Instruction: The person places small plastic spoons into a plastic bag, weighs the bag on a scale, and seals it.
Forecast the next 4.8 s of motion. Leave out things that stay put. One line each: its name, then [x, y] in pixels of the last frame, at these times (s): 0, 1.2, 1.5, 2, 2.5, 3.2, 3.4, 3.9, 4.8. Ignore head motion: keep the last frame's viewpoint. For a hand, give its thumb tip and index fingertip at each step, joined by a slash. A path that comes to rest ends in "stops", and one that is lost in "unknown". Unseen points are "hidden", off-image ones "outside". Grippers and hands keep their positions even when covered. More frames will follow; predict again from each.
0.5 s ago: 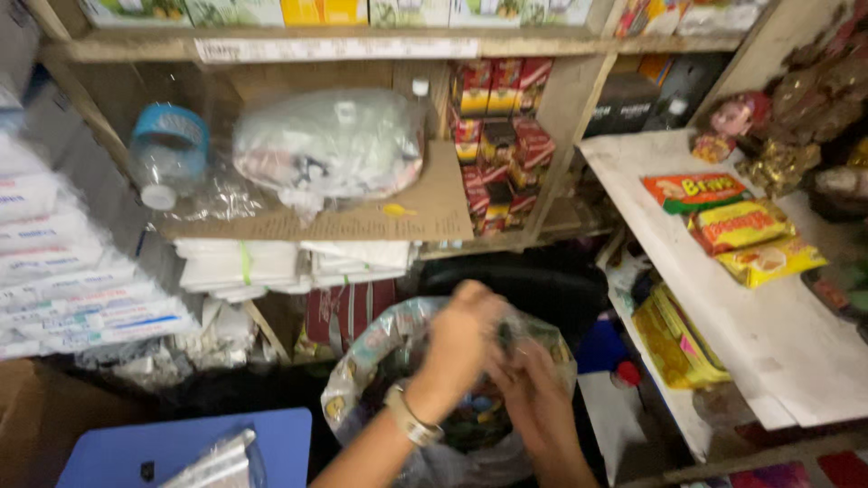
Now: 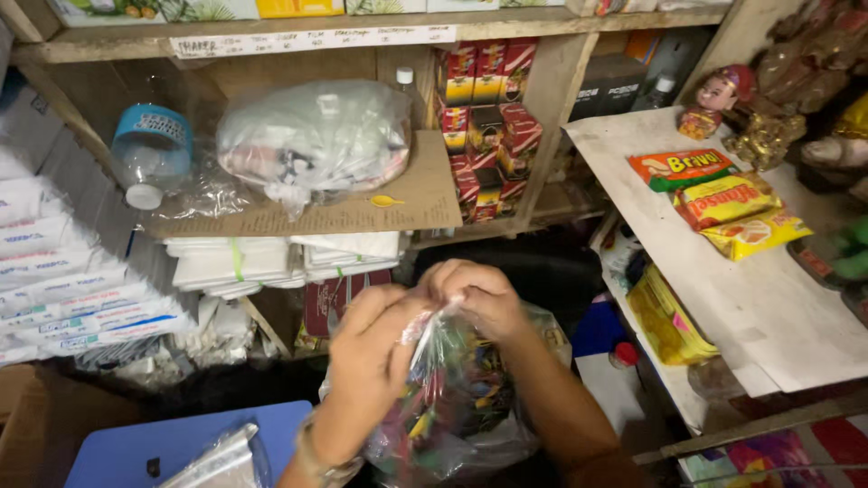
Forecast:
small clear plastic bag of colorful spoons: [437, 386] [440, 409] [442, 428] [473, 427] [470, 425] [486, 416] [482, 414] [475, 401] [472, 396]
left hand: [418, 327]/[427, 313] [439, 400]/[431, 395] [458, 412]/[444, 410] [465, 421]/[451, 417] [461, 391]/[450, 398] [472, 397]/[460, 397] [466, 394]/[460, 389] [457, 382]/[455, 375] [465, 372]/[465, 362]
right hand: [456, 295]/[446, 301] [459, 403]/[461, 399] [465, 417]/[462, 413] [469, 403]/[467, 396] [485, 412]/[486, 401] [498, 401]/[497, 390] [488, 384]/[480, 366] [500, 370]/[486, 350] [480, 369]/[464, 348]

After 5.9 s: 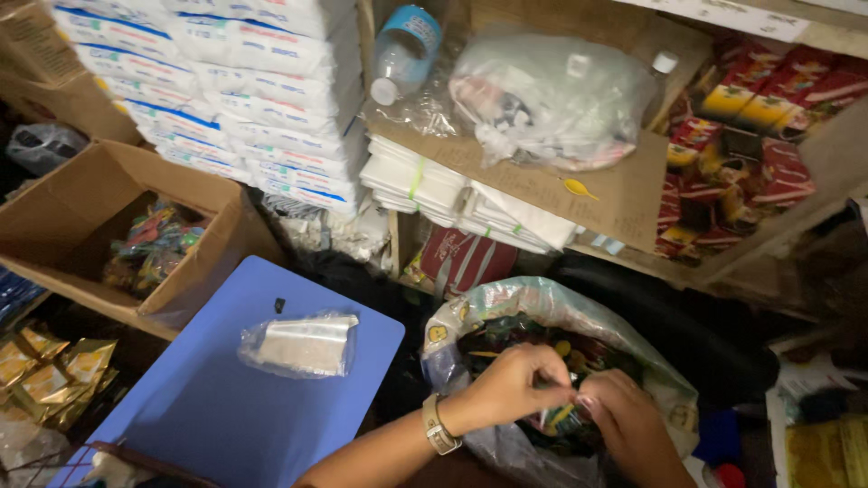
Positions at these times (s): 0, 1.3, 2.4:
left hand: [569, 383]/[557, 385] [562, 382]/[559, 383] [572, 404]/[578, 393]

